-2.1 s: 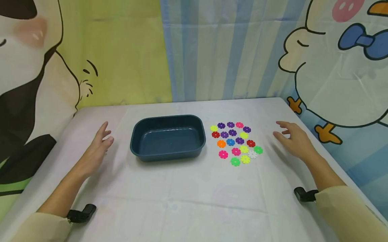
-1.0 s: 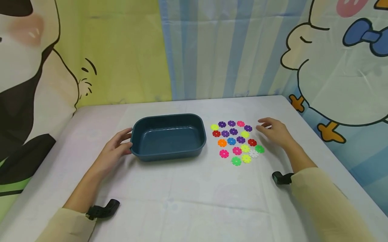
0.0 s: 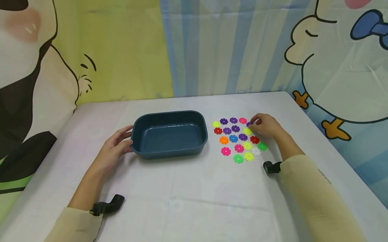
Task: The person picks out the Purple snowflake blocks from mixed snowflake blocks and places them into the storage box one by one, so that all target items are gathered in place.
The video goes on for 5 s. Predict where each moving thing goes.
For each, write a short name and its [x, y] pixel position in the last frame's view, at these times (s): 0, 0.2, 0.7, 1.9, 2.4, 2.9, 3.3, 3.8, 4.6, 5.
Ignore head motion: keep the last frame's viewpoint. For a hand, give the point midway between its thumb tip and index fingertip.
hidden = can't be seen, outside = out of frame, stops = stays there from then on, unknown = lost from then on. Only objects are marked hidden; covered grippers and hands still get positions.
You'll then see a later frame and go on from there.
purple snowflake block: [249, 124] [251, 125] [254, 126] [252, 118] [248, 114] [238, 112] [232, 111] [215, 109] [187, 110] [175, 112]
right hand: [250, 125] [251, 125] [254, 124] [253, 115] [250, 111] [240, 108] [233, 108] [217, 106] [187, 107] [175, 109]

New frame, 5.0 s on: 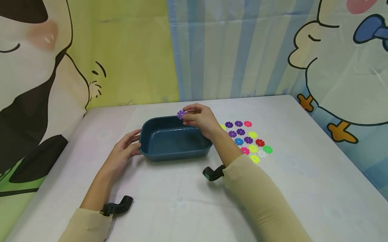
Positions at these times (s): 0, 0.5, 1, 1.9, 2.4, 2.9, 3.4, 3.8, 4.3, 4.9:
purple snowflake block: [182, 115] [174, 120] [164, 124] [163, 134] stops
right hand: [181, 113] [173, 117] [162, 123] [163, 134] [160, 132] [160, 129] [161, 124] [163, 120] [171, 117] [188, 112]

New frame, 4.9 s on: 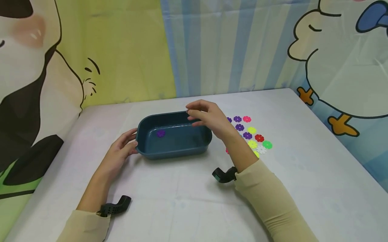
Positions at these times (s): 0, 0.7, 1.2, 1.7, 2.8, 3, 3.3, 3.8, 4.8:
right hand: [185, 109] [206, 101] [222, 99] [234, 102] [239, 113] [239, 115] [238, 117] [237, 119] [235, 118]

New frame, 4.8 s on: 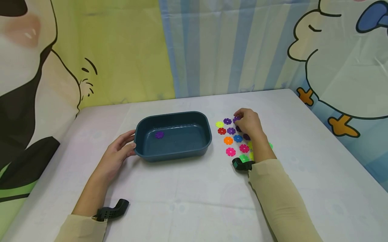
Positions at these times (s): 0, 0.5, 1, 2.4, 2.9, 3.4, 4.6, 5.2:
purple snowflake block: [236, 120] [235, 116] [235, 111] [218, 106] [200, 108] [191, 110] [175, 119] [169, 127]
right hand: [234, 118] [233, 113] [234, 107] [216, 102] [197, 105] [187, 108] [171, 117] [166, 126]

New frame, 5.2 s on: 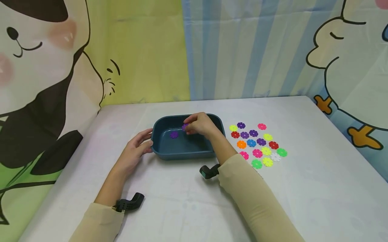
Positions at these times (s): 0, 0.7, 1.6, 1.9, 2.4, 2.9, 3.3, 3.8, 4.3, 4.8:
right hand: [182, 126] [185, 132] [184, 125] [185, 126] [185, 123] [189, 118] [200, 113] [218, 108] [233, 103] [241, 106]

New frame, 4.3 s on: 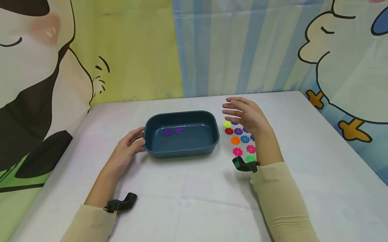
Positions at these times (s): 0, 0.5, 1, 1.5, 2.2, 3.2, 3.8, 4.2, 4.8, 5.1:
purple snowflake block: [235, 123] [235, 123] [235, 123] [235, 123] [233, 120] [232, 121] [233, 117] [233, 112] [233, 106] [232, 103]
right hand: [226, 99] [234, 103] [239, 109] [237, 115] [234, 121] [232, 121] [233, 116] [233, 110] [233, 103] [231, 101]

